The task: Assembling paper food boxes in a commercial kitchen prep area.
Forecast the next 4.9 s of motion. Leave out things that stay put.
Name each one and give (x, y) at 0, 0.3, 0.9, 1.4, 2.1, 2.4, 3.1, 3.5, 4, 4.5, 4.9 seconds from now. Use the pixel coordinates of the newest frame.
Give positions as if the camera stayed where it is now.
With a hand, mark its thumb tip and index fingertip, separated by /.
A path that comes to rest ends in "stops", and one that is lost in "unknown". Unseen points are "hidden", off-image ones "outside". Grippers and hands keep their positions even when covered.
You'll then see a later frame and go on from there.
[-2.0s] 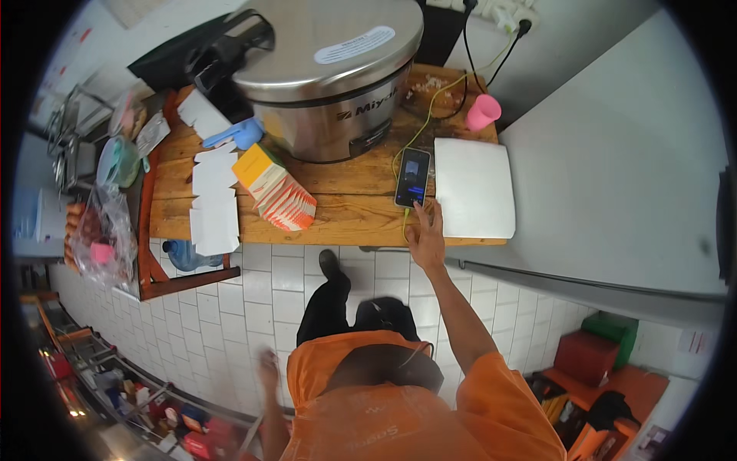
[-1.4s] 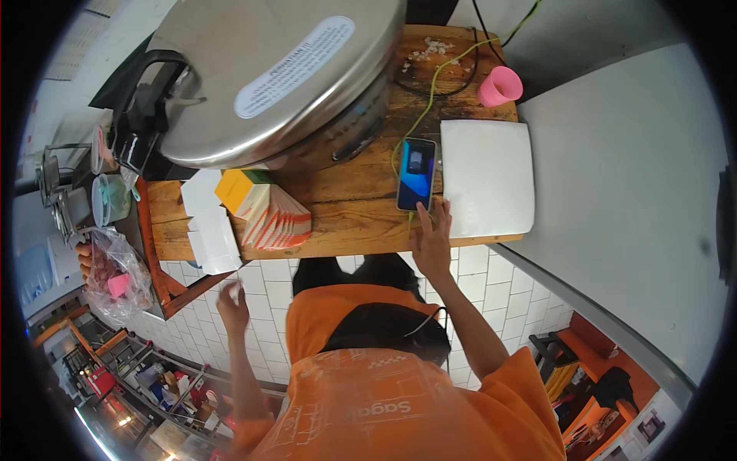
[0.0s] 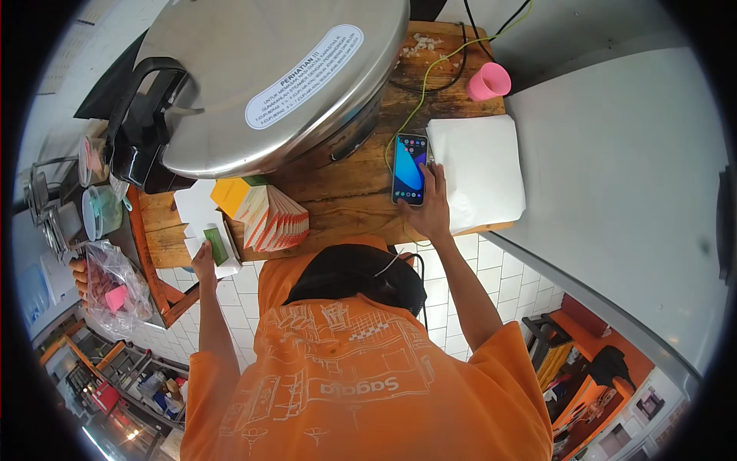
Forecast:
printed paper food box: (205, 225) (206, 225) (206, 229) (207, 231) (207, 230) (207, 230) (202, 231) (196, 234) (115, 303) (147, 277) (171, 269)
left hand: (208, 240)/(211, 238) (209, 240)/(210, 240) (212, 242)/(210, 241) (209, 242)/(209, 241) (209, 242)/(209, 241) (212, 242)/(209, 241) (194, 244)/(196, 248) (172, 241)/(171, 251) (128, 321)/(125, 313) (262, 359)/(224, 347) (188, 322)/(193, 295)
right hand: (406, 200)/(428, 164) (411, 196)/(431, 163) (414, 195)/(425, 170) (416, 199)/(426, 172) (411, 197)/(425, 171) (419, 196)/(423, 176) (416, 196)/(421, 178) (407, 208)/(405, 192) (416, 195)/(415, 177) (228, 351)/(216, 311) (283, 379)/(255, 328)

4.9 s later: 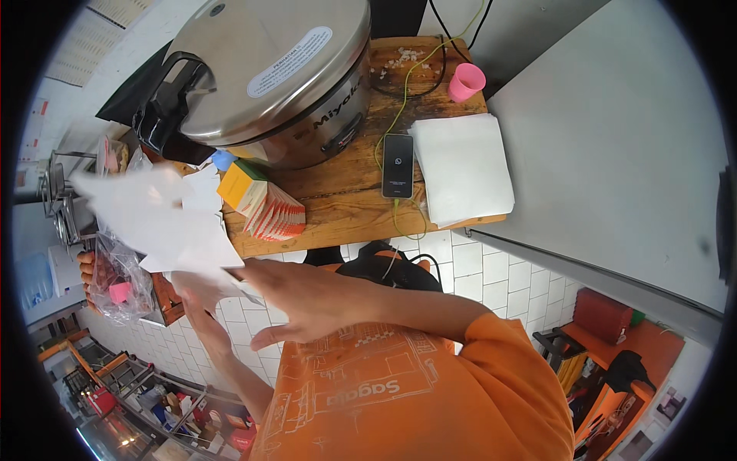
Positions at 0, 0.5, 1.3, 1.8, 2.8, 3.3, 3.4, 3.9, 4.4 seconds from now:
printed paper food box: (173, 228) (301, 248) (484, 310) (495, 317) (217, 276) (218, 256) (214, 252) (212, 255) (219, 280)
left hand: (181, 290)/(191, 272) (289, 261)/(258, 244) (426, 268)/(427, 250) (435, 277)/(439, 266) (233, 265)/(238, 260) (204, 265)/(209, 249) (222, 263)/(213, 249) (239, 263)/(238, 248) (251, 266)/(251, 244)
right hand: (256, 331)/(237, 277) (285, 293)/(298, 270) (407, 280)/(399, 266) (424, 275)/(417, 261) (291, 256)/(289, 226) (281, 284)/(265, 271) (278, 282)/(267, 260) (265, 267)/(266, 246) (276, 262)/(275, 245)

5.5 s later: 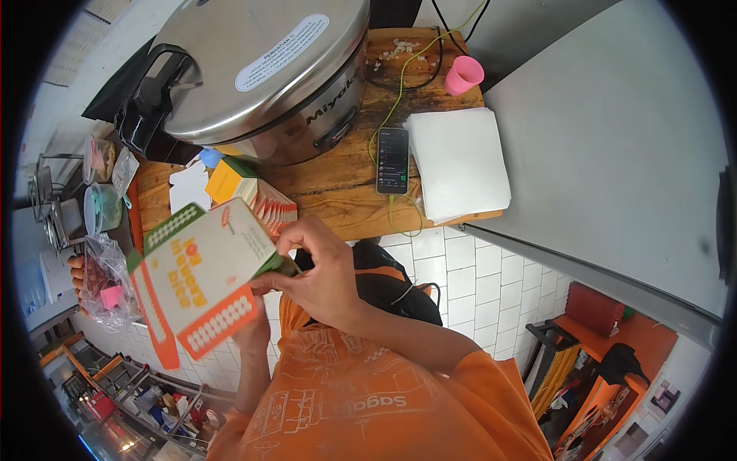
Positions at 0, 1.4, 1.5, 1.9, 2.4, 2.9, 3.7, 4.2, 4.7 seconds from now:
printed paper food box: (205, 277) (279, 240) (283, 240) (269, 241) (264, 305) (198, 286) (159, 286) (224, 293) (205, 279)
left hand: (256, 293)/(247, 265) (240, 271)/(243, 258) (241, 276)/(241, 265) (218, 276)/(212, 267) (191, 261)/(191, 255) (187, 289)/(185, 284) (121, 276)/(124, 271) (159, 268)/(153, 249) (162, 265)/(174, 253)
right hand: (262, 282)/(271, 252) (274, 278)/(274, 269) (268, 274)/(265, 264) (236, 279)/(228, 257) (293, 311)/(285, 307) (391, 183)/(399, 158) (275, 247)/(277, 176) (227, 276)/(203, 262) (218, 291)/(209, 284)

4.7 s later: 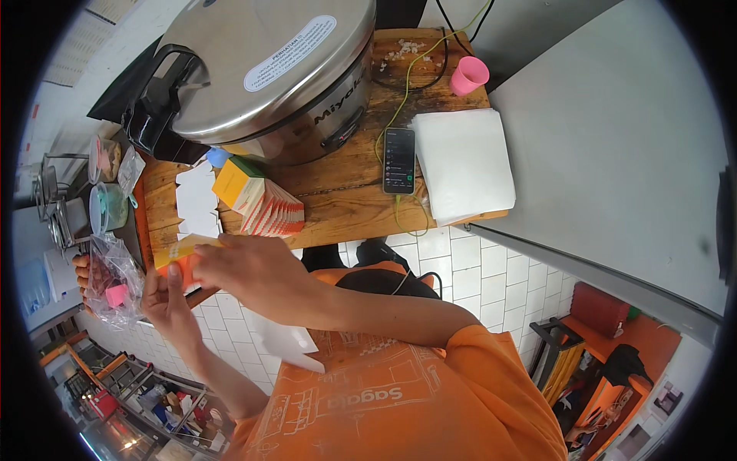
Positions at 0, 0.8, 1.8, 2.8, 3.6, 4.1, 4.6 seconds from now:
printed paper food box: (213, 277) (204, 249) (208, 272) (253, 323) (231, 270) (225, 270) (220, 266)
left hand: (170, 263)/(182, 252) (193, 267)/(192, 247) (208, 274)/(204, 254) (176, 298)/(166, 257) (179, 269)/(181, 267) (204, 267)/(197, 257) (206, 267)/(210, 264)
right hand: (225, 288)/(217, 282) (220, 277)/(216, 263) (221, 291)/(221, 278) (241, 293)/(215, 276) (238, 275)/(226, 239) (231, 286)/(240, 278) (235, 284)/(228, 268)

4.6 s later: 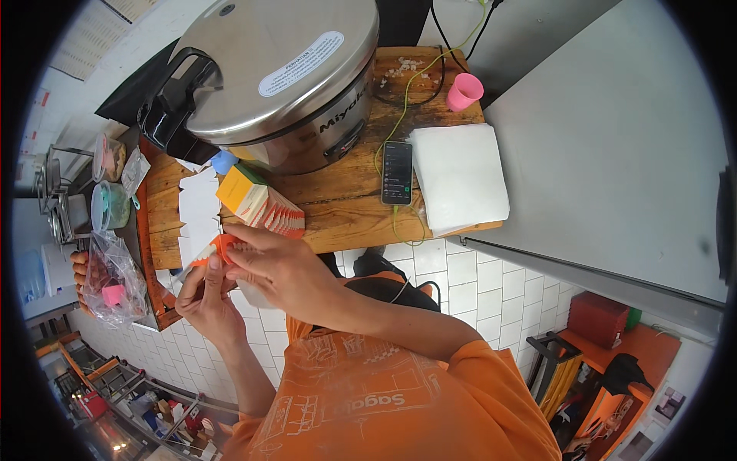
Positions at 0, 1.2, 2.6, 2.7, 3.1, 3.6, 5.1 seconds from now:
printed paper food box: (225, 259) (271, 295) (309, 227) (303, 221) (310, 238) (253, 301) (204, 206)
left hand: (210, 261)/(214, 259) (238, 287)/(208, 246) (292, 269)/(287, 264) (296, 269)/(287, 262) (286, 269)/(265, 250) (193, 287)/(219, 256) (195, 243)/(210, 234)
right hand: (239, 276)/(233, 260) (269, 226)/(297, 240) (302, 258)/(296, 244) (306, 253)/(301, 240) (298, 252)/(288, 249) (251, 283)/(261, 245) (208, 229)/(215, 169)

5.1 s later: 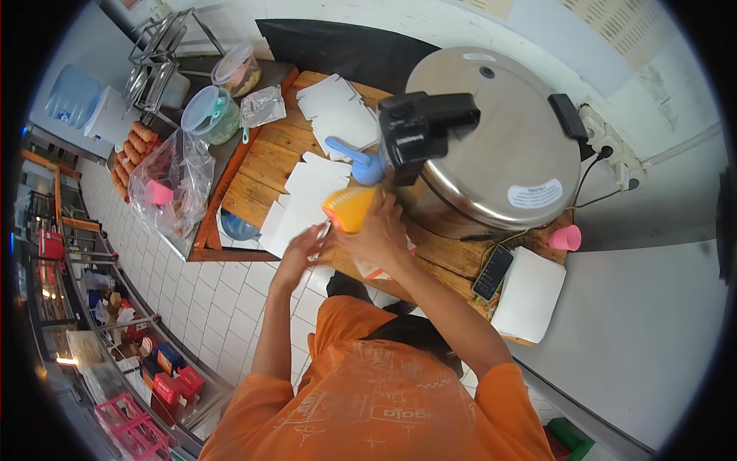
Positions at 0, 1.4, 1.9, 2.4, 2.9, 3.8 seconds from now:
printed paper food box: (351, 210) (369, 217) stops
printed paper food box: (302, 205) (355, 189) outside outside outside outside
left hand: (312, 229)/(325, 228) (315, 248)/(335, 232) (373, 460)/outside outside outside outside
right hand: (344, 232)/(381, 186) (292, 302)/(343, 285) outside outside outside outside

